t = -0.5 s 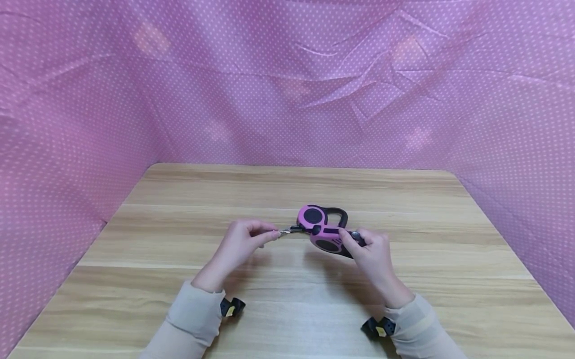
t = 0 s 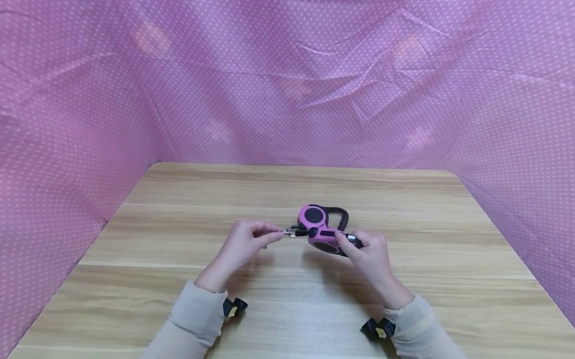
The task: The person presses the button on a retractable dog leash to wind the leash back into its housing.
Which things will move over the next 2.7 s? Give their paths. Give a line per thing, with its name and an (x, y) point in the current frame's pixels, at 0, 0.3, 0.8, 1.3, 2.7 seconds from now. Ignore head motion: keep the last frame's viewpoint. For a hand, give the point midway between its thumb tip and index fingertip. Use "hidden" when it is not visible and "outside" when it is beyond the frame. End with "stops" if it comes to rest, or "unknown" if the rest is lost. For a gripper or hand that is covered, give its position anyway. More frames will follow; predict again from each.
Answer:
pink and black retractable dog leash: (328, 240) (326, 241) (324, 241) (319, 249) (315, 251)
left hand: (278, 234) (278, 233) (277, 232) (274, 238) (264, 256)
right hand: (341, 245) (339, 245) (335, 246) (329, 255) (321, 277)

